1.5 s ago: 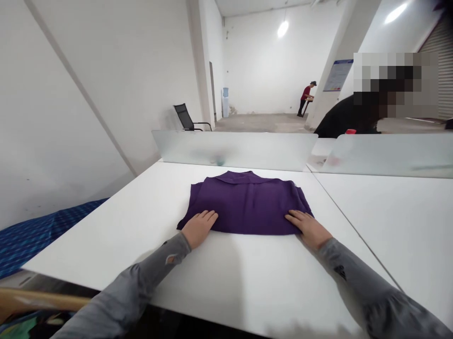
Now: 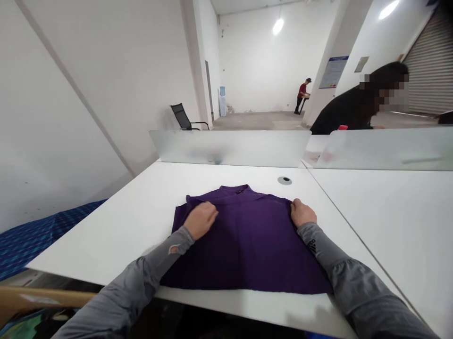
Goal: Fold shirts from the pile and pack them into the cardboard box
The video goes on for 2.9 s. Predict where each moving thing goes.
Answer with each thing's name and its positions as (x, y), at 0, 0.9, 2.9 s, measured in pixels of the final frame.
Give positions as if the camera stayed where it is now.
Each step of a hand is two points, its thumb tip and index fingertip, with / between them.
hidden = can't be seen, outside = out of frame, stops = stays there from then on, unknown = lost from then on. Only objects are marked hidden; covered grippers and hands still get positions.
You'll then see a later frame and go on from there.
purple shirt: (246, 240) (232, 237) (224, 229)
left hand: (215, 212)/(215, 214) (248, 287)/(255, 262) (191, 241)/(173, 227)
right hand: (292, 205)/(292, 206) (289, 211)/(298, 208) (232, 202)/(236, 198)

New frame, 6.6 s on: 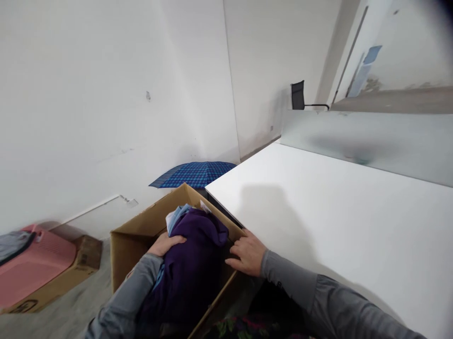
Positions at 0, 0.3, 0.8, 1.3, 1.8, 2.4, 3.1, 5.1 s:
purple shirt: (190, 264) (199, 229) (334, 297) outside hidden hidden hidden hidden
stack of folded clothes: (173, 226) (175, 184) hidden hidden hidden hidden hidden hidden
left hand: (186, 236)/(184, 236) (181, 224)/(180, 211) unknown
right hand: (227, 260)/(235, 255) (212, 268)/(212, 236) unknown

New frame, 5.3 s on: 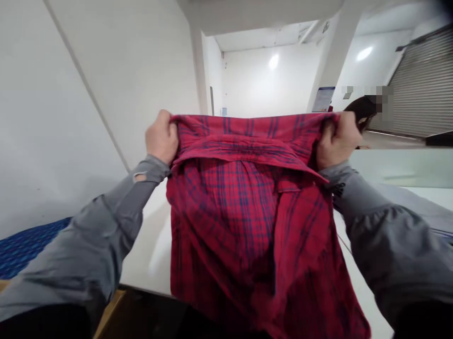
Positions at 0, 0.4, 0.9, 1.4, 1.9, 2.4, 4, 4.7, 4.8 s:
red plaid shirt: (251, 226) (256, 244) (255, 241) (254, 243) (254, 241) (248, 244) (250, 242) (248, 247) (248, 248)
left hand: (174, 120)/(173, 122) (218, 190)/(214, 185) (187, 203)/(196, 207) (181, 231)/(175, 230) (203, 240)/(205, 236) (188, 251)/(186, 231) (228, 171)/(228, 175) (226, 197)/(226, 193) (218, 198)/(218, 193)
right hand: (330, 120)/(324, 121) (276, 195)/(277, 196) unknown

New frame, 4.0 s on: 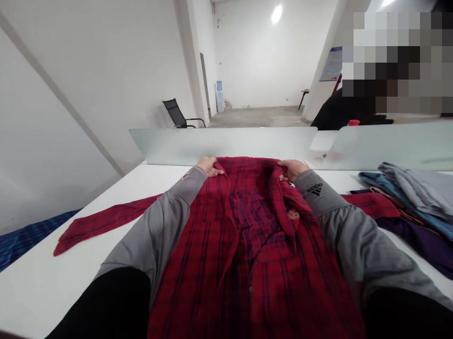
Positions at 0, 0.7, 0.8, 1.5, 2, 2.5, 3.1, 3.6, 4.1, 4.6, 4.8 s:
red plaid shirt: (251, 250) (249, 257) (249, 257) (248, 255) (249, 254) (250, 265) (249, 267) (252, 266) (254, 261) (254, 267) (253, 272)
left hand: (220, 161)/(221, 166) (219, 197)/(219, 190) (208, 197)/(209, 190) (202, 197)/(199, 187) (202, 196)/(199, 187) (222, 215)/(224, 211) (247, 208)/(249, 204) (244, 197)/(248, 193) (251, 192)/(250, 186) (252, 199)/(250, 191) (253, 226)/(249, 208)
right hand: (277, 164)/(277, 167) (305, 184)/(301, 182) (320, 196)/(320, 193) (291, 184)/(297, 174) (298, 181)/(298, 176) (304, 215)/(304, 208) outside outside unknown

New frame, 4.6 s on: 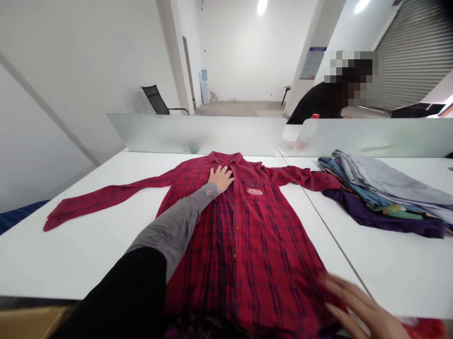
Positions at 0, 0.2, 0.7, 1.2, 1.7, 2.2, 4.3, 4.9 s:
red plaid shirt: (234, 235) (231, 235) (231, 231) (231, 231) (227, 229) (228, 232) (226, 221) (227, 220)
left hand: (233, 179)/(232, 173) (232, 199)/(229, 186) (194, 179)/(193, 171) (196, 177)/(194, 171) (219, 272)/(220, 253) (211, 324)/(224, 316) unknown

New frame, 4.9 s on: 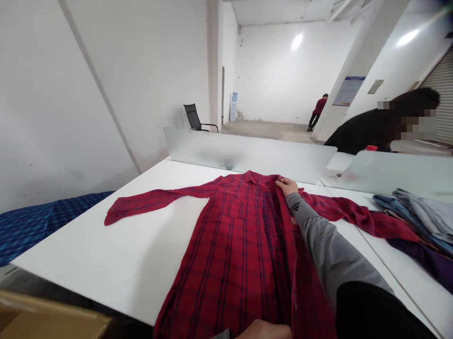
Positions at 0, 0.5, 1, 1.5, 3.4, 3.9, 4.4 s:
red plaid shirt: (258, 250) (255, 257) (264, 272) (267, 270) (257, 253) (278, 261) (263, 261)
right hand: (274, 181)/(275, 185) (260, 194)/(260, 190) outside/(271, 297) outside/(364, 328) outside (293, 168)/(290, 170) (294, 218)/(292, 208)

